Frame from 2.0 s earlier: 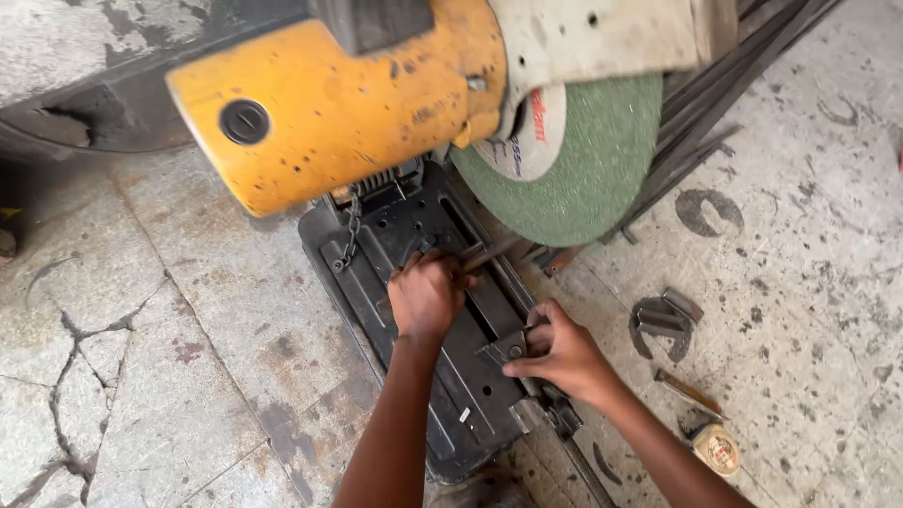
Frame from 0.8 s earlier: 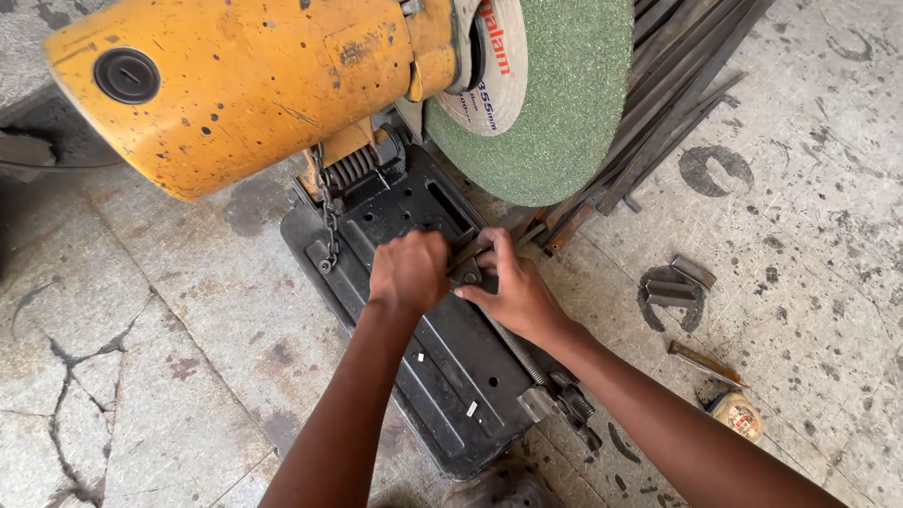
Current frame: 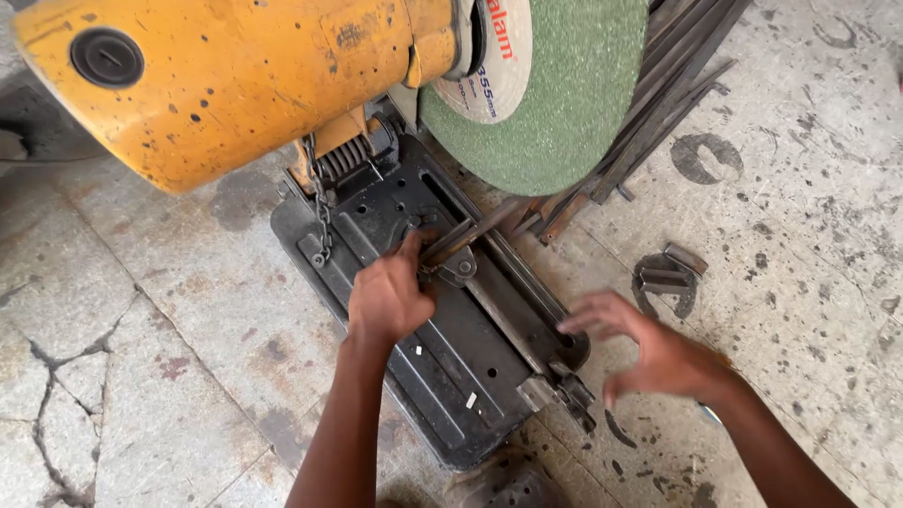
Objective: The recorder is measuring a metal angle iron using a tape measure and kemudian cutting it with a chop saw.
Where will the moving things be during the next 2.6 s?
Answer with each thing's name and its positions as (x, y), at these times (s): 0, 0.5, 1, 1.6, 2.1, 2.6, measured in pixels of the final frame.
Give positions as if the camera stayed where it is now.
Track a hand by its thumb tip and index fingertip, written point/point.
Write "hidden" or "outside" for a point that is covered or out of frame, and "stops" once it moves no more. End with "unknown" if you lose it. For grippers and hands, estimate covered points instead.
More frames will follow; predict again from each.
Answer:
yellow chop saw with green disc: (356, 45) (356, 45) (356, 45) (356, 45) (356, 45) (315, 0)
vise screw clamp with crank handle: (519, 346) (520, 346) (520, 346) (513, 349) (488, 334) (488, 334)
long dark angle iron: (451, 247) (449, 252) (451, 247) (445, 249) (415, 222) (415, 222)
left hand: (408, 298)/(424, 233) (419, 293)/(423, 243) (417, 288)/(422, 242) (419, 289)/(413, 245) (210, 210)/(212, 189) outside
right hand: (583, 364)/(565, 290) (588, 442)/(585, 442) (581, 448)/(570, 437) (595, 398)/(594, 403) outside unknown

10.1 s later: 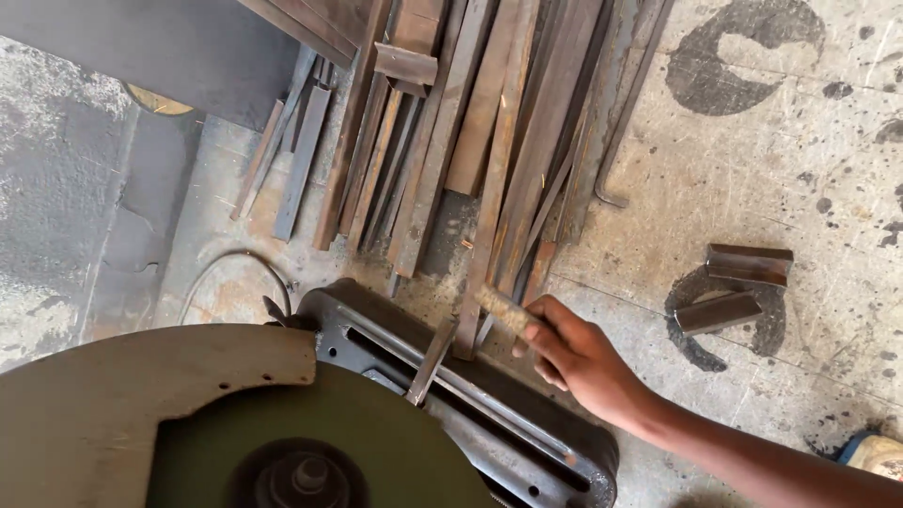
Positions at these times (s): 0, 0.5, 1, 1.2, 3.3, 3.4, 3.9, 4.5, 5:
vise screw clamp with crank handle: hidden hidden (435, 414) (443, 405) hidden hidden hidden (489, 382) (489, 379)
angle iron piece with rusty orange end: (514, 316) (627, 324) (603, 264) stops
right hand: (533, 332)/(524, 351) (635, 349)/(625, 332) outside/(513, 456) (517, 445)/(527, 404) unknown

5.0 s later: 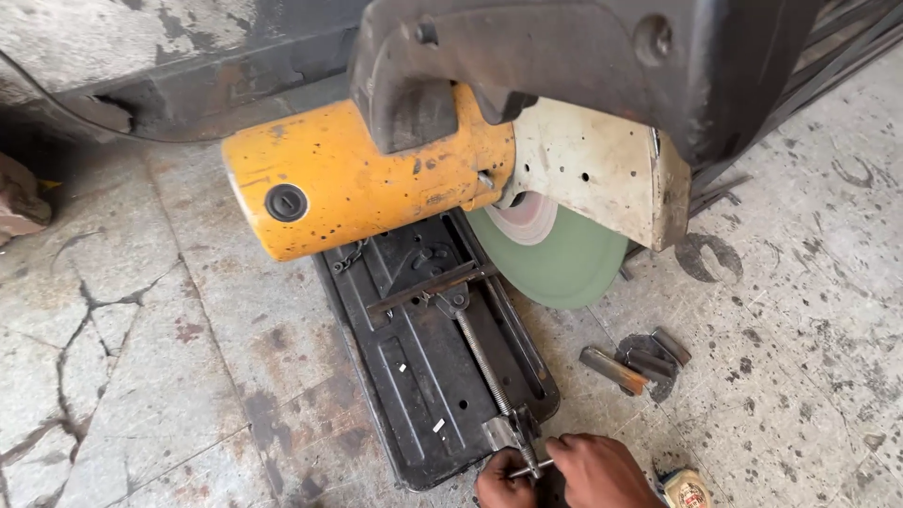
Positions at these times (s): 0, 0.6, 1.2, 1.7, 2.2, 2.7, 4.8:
long dark angle iron: (435, 289) (435, 289) (435, 289) (435, 289) (435, 289) (435, 289) (445, 273)
angle iron piece with rusty orange end: (614, 371) (614, 371) (605, 363) (599, 428) stops
short dark angle iron piece: (649, 364) (649, 364) (647, 360) (645, 356) (653, 365) (544, 372) (396, 295)
right hand: (575, 469)/(560, 457) (536, 463)/(541, 444) (606, 355)/(608, 343) (635, 376)/(630, 365) (646, 383)/(660, 372) (561, 408)/(555, 391) unknown

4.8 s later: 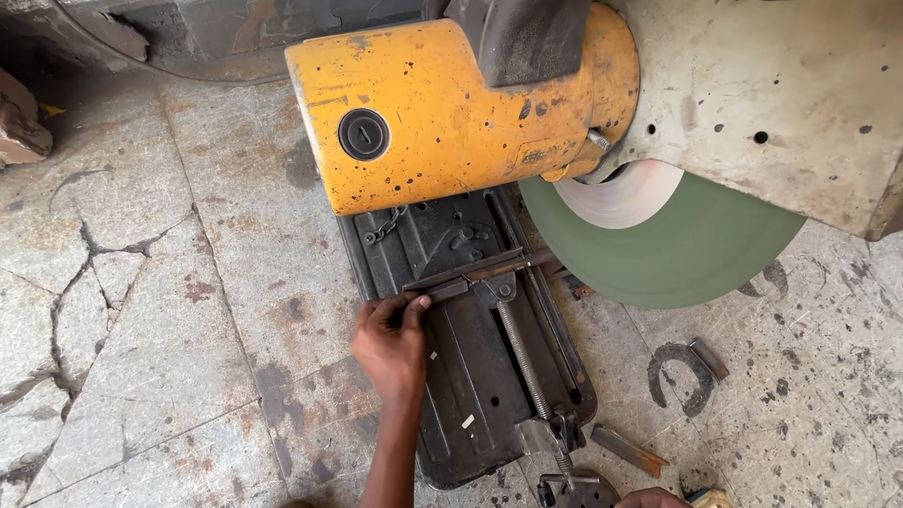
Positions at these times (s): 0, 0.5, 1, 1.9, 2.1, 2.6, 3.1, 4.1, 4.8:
yellow chop saw with green disc: (529, 106) (529, 106) (529, 106) (535, 189) (536, 193) (529, 195) (524, 194) (519, 191) (517, 192)
long dark angle iron: (487, 271) (486, 269) (486, 265) (479, 281) (480, 283) (478, 285) (473, 285) (465, 289) (455, 290)
short dark angle iron piece: (443, 294) (441, 290) (439, 291) (443, 301) (443, 301) (444, 301) (442, 300) (429, 303) (426, 309)
left hand: (419, 302)/(410, 299) (416, 304)/(408, 299) (428, 303)/(419, 302) (432, 315)/(426, 313) (436, 316)/(427, 313) (435, 314)/(425, 313) (432, 313)/(420, 315) (425, 314)/(416, 317) (421, 325)/(414, 320)

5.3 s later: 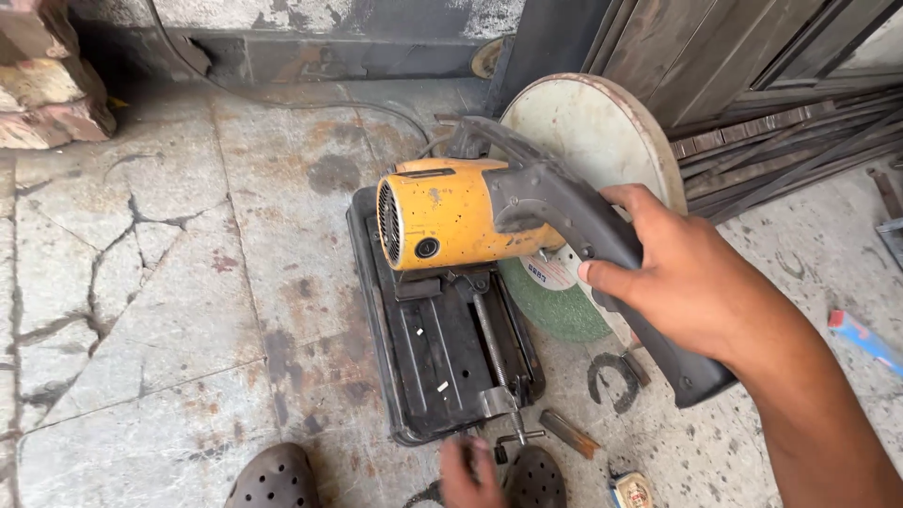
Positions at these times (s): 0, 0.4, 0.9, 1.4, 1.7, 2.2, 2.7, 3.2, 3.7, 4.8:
yellow chop saw with green disc: (505, 212) (511, 212) (501, 199) (504, 202) (501, 204) (504, 210) (499, 194) (509, 205) (502, 200) (490, 204)
vise screw clamp with crank handle: (498, 364) (496, 359) (488, 353) (492, 356) (488, 361) (487, 361) (483, 357) (500, 368) (497, 359) (486, 350)
left hand: (477, 430)/(472, 438) (511, 447)/(512, 456) (577, 433)/(588, 433) (532, 424)/(548, 413) (521, 411)/(530, 427) (481, 418)/(479, 430) (502, 413)/(531, 414) (518, 417)/(511, 437) (527, 411)/(510, 423) (522, 398)/(522, 406)
right hand: (581, 270)/(605, 206) (581, 268)/(610, 203) (576, 260)/(607, 196) (577, 259)/(606, 196) (582, 268)/(609, 207) (574, 265)/(602, 199) (567, 258)/(596, 195) (615, 279)/(634, 209) (604, 264)/(627, 194) (553, 269)/(583, 200)

